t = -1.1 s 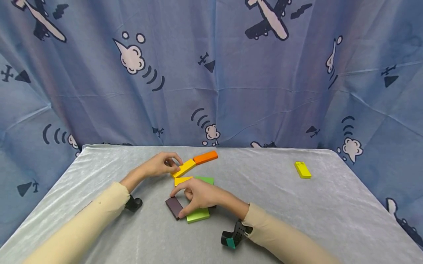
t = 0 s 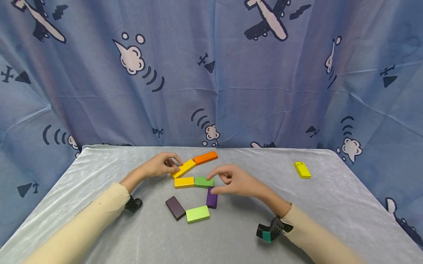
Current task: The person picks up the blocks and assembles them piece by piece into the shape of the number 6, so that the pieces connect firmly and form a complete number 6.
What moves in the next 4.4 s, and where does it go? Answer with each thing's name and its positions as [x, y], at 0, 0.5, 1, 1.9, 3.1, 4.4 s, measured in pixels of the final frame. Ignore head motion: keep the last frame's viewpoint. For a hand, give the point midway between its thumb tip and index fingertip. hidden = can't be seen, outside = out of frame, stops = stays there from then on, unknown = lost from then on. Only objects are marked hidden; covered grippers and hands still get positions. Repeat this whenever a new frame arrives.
bright yellow block with small markings: [302, 170] [302, 170] [302, 170] [302, 170] [303, 171] [284, 169]
right hand: [216, 186] [258, 182] [296, 178] [313, 170] [310, 170] [291, 169]

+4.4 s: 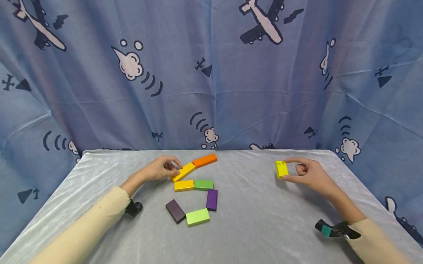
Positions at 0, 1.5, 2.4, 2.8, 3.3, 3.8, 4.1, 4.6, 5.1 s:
bright yellow block with small markings: [282, 169] [231, 174] [202, 180] [193, 183] [181, 188] [172, 190] [168, 190] stops
right hand: [289, 170] [239, 174] [210, 180] [201, 183] [189, 187] [180, 189] [176, 189] stops

